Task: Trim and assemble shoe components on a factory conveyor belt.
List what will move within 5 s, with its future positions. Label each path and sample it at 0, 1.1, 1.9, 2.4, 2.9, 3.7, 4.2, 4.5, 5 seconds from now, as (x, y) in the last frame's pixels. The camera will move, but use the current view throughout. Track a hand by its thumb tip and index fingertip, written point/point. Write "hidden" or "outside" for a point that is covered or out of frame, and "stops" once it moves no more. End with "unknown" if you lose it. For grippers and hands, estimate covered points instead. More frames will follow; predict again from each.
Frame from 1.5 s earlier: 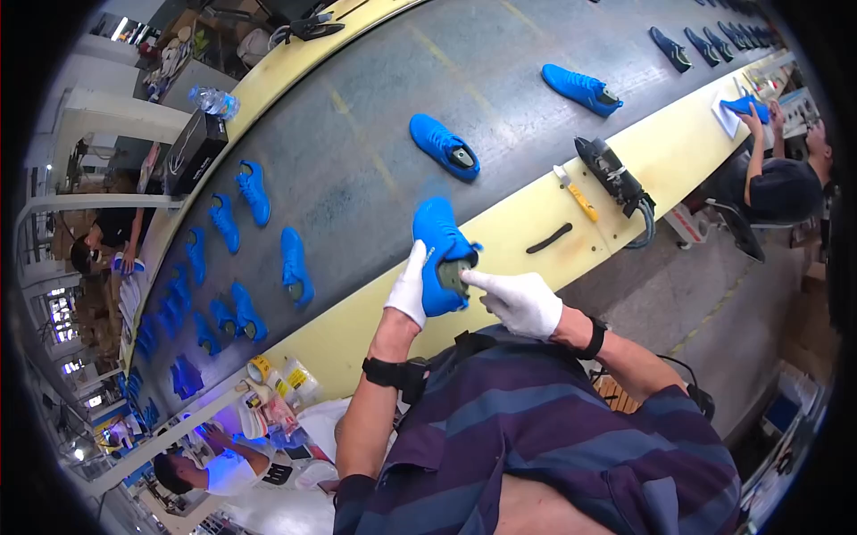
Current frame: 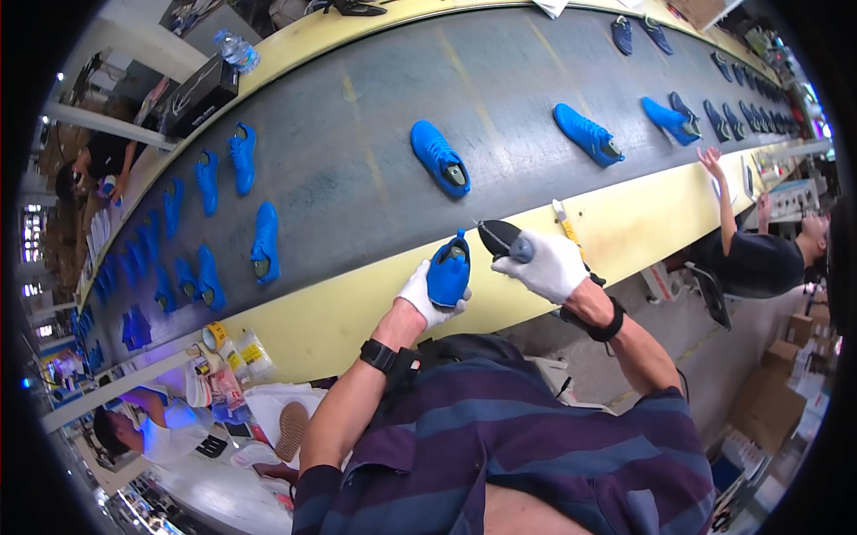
bright blue sneaker: (449, 272) (345, 215) (320, 205) stops
bright blue sneaker: (439, 158) (439, 158) (432, 174) (459, 223) (464, 231) (482, 245) (476, 251) (469, 255) (459, 235)
small black corded iron: (516, 246) (596, 225) (603, 230) stops
left hand: (429, 255)/(457, 255) (324, 238)/(361, 230) (400, 245)/(400, 244) (454, 268)/(434, 238) (447, 277)/(436, 264) (457, 264)/(449, 259) (454, 251)/(449, 255) (469, 267)/(445, 259) (450, 281)/(444, 231)
right hand: (495, 267)/(516, 260) (590, 209)/(605, 205) (432, 180)/(441, 175) (451, 260)/(458, 250) (435, 265)/(439, 260) (469, 291)/(459, 253) (482, 272)/(476, 267) (475, 287)/(471, 268) (474, 280)/(472, 247)

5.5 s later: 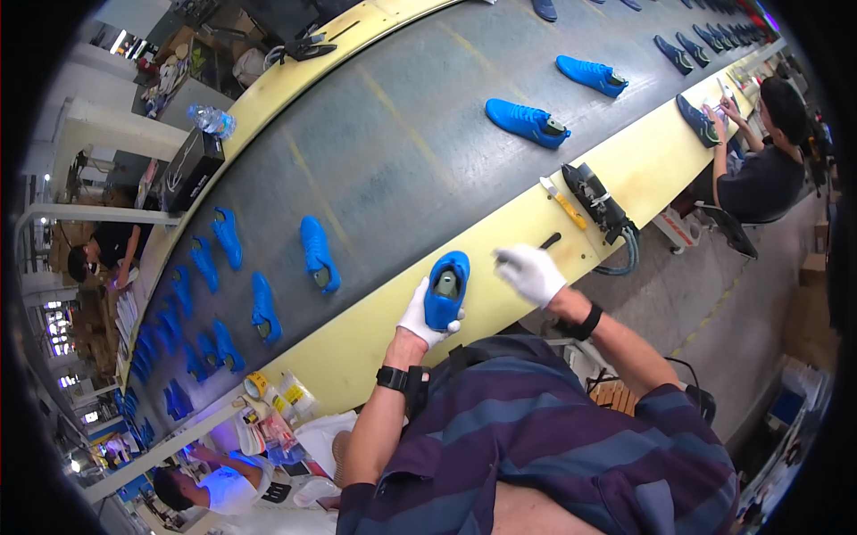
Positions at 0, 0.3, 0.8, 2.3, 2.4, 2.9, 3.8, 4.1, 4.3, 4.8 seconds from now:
bright blue sneaker: (446, 290) (457, 281) (483, 263) (443, 273) (443, 272) (442, 280) (432, 260) (456, 269) stops
small black corded iron: (593, 199) (596, 193) (533, 250) (511, 252) (473, 251) (446, 253) (535, 261) (493, 263) (463, 265) (468, 267)
left hand: (423, 277)/(454, 283) (433, 266)/(466, 274) (463, 244)/(488, 248) (458, 314)/(420, 282) (451, 311)/(421, 277) (455, 311)/(426, 286) (427, 277)/(437, 262) (463, 291)/(458, 285) (463, 297)/(463, 291) (459, 299)/(458, 295)
right hand: (503, 268)/(499, 253) (589, 191)/(601, 175) (534, 275)/(543, 256) (503, 267)/(516, 256) (464, 268)/(481, 257) (431, 267)/(449, 256) (527, 276)/(536, 270) (485, 280)/(496, 272) (457, 283)/(471, 277) (461, 285)/(477, 279)

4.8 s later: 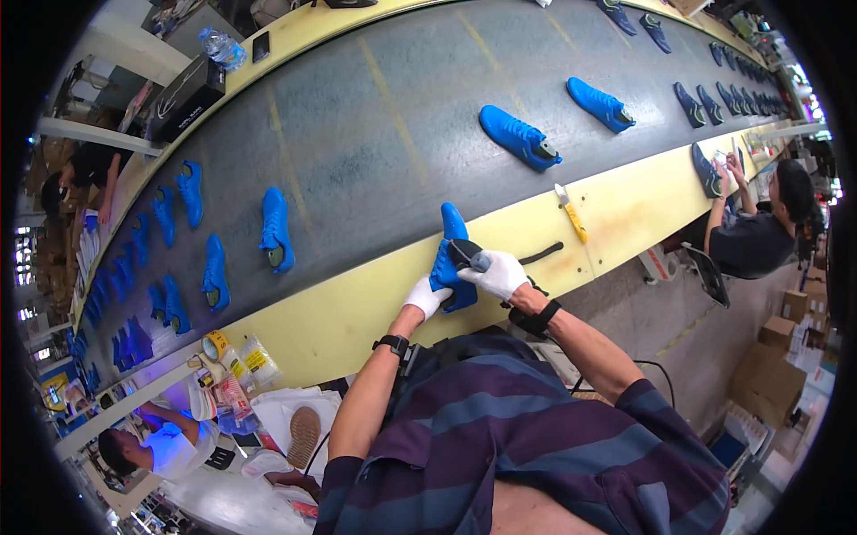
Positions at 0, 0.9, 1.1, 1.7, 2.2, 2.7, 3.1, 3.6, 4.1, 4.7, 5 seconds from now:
bright blue sneaker: (451, 257) (452, 255) (450, 256) (449, 257) (454, 262) (412, 246) (342, 204) (324, 213) stops
bright blue sneaker: (518, 138) (518, 138) (518, 138) (518, 138) (518, 138) (518, 138) (503, 137) (478, 164) (484, 187) (481, 223) (486, 249)
small black corded iron: (474, 259) (470, 254) (476, 268) (490, 271) (606, 210) (618, 207) (619, 215) stops
left hand: (449, 288)/(447, 284) (451, 288)/(445, 282) (450, 290)/(443, 283) (446, 287)/(440, 282) (467, 278)/(452, 271) (421, 238)/(401, 246) (356, 231)/(331, 222) (408, 274)/(393, 265) (444, 214)/(469, 208) (426, 244)/(459, 231) (441, 240)/(471, 248)
right hand: (461, 275)/(475, 272) (459, 277)/(475, 270) (466, 285)/(479, 278) (481, 289)/(494, 279) (590, 205)/(601, 210) (594, 186)/(608, 176) (521, 169)/(532, 155) (475, 177)/(487, 173) (484, 267)/(494, 205) (499, 306)/(500, 241) (487, 293)/(483, 261)

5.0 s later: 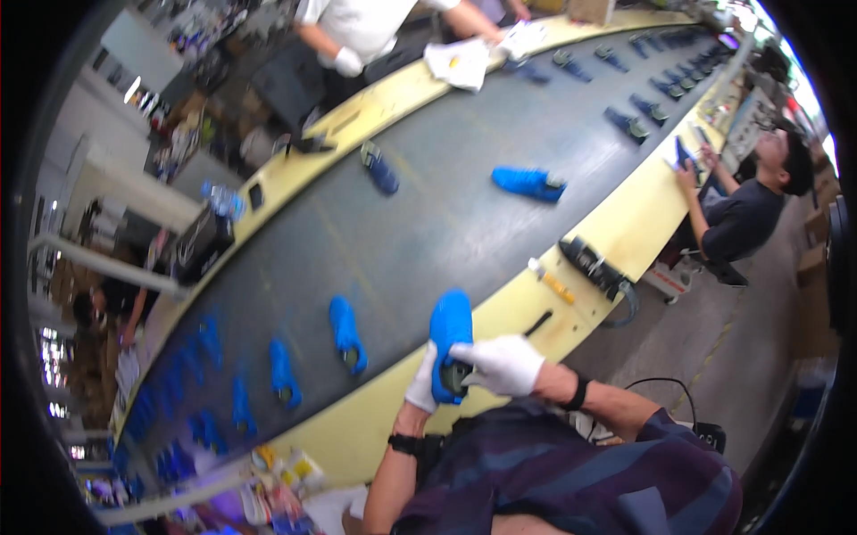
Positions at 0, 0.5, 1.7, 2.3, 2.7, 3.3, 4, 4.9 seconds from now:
bright blue sneaker: (451, 344) (462, 343) (473, 332) (465, 339) (467, 340) (456, 347) (462, 347) (468, 339)
small black corded iron: (593, 266) (593, 266) (593, 266) (579, 262) (527, 284) (465, 319) (465, 318) (589, 269)
left hand: (428, 343)/(459, 342) (446, 366)/(446, 363) (464, 368)/(457, 360) (467, 371)/(441, 360) stops
right hand: (470, 377)/(458, 353) (456, 365)/(456, 360) (459, 362)/(463, 365) (574, 258)/(583, 242) (514, 293)/(525, 286) (453, 325)/(467, 316) (453, 324)/(466, 315) (517, 300)/(517, 289)

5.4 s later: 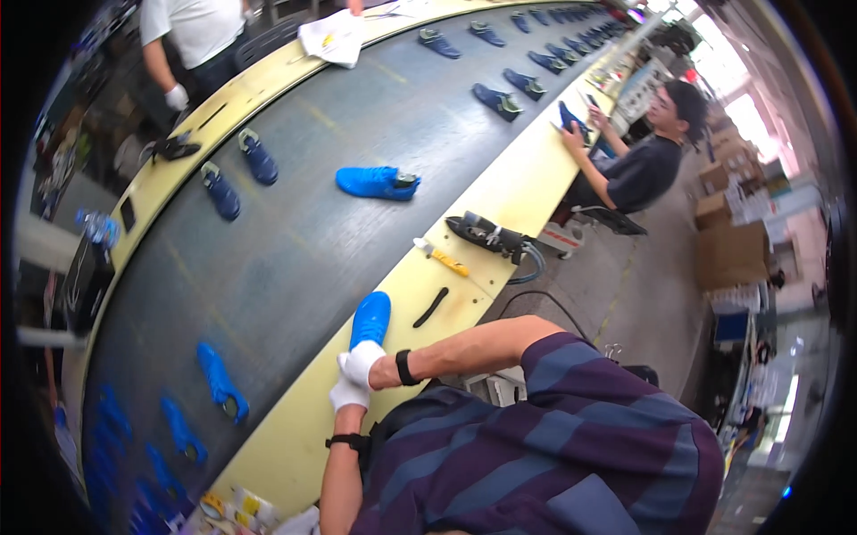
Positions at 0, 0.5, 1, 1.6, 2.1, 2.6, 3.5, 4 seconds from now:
bright blue sneaker: (368, 330) (370, 328) (374, 325) (367, 332) (370, 349) (347, 353) (354, 360) (358, 354)
small black corded iron: (485, 235) (485, 235) (485, 235) (485, 235) (485, 235) (485, 235) (477, 239) (452, 255)
left hand: (369, 372)/(346, 356) (369, 366)/(346, 359) (378, 361)/(350, 356) (373, 375)/(350, 360) (361, 349)/(367, 368) (321, 334)/(348, 322) (329, 360)/(355, 350) (334, 352)/(360, 342)
right hand: (355, 368)/(353, 361) (366, 365)/(366, 361) (401, 375)/(378, 349) (391, 375)/(383, 369) (385, 364)/(387, 368) (372, 347)/(377, 353) (443, 245)/(447, 232) (438, 263)/(450, 259)

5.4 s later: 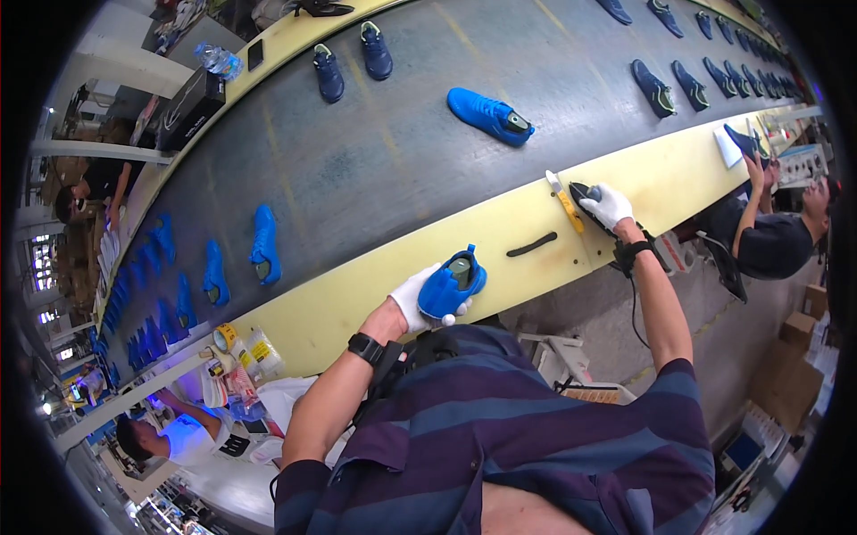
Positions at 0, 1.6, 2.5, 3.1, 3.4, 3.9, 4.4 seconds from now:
bright blue sneaker: (451, 285) (494, 241) stops
small black corded iron: (595, 203) (550, 211) (539, 233) (531, 223) (533, 228) (533, 205) (546, 237)
left hand: (442, 261)/(469, 275) (494, 276)/(469, 232) (485, 272)/(470, 233) (482, 272)/(472, 230) (482, 274)/(471, 231) (482, 272)/(471, 236) (479, 271)/(468, 240)
right hand: (583, 200)/(593, 195) (540, 214)/(551, 217) (520, 218)/(537, 230) (512, 210)/(530, 222) (514, 216)/(531, 229) (514, 206)/(532, 214) (531, 231)/(548, 239)

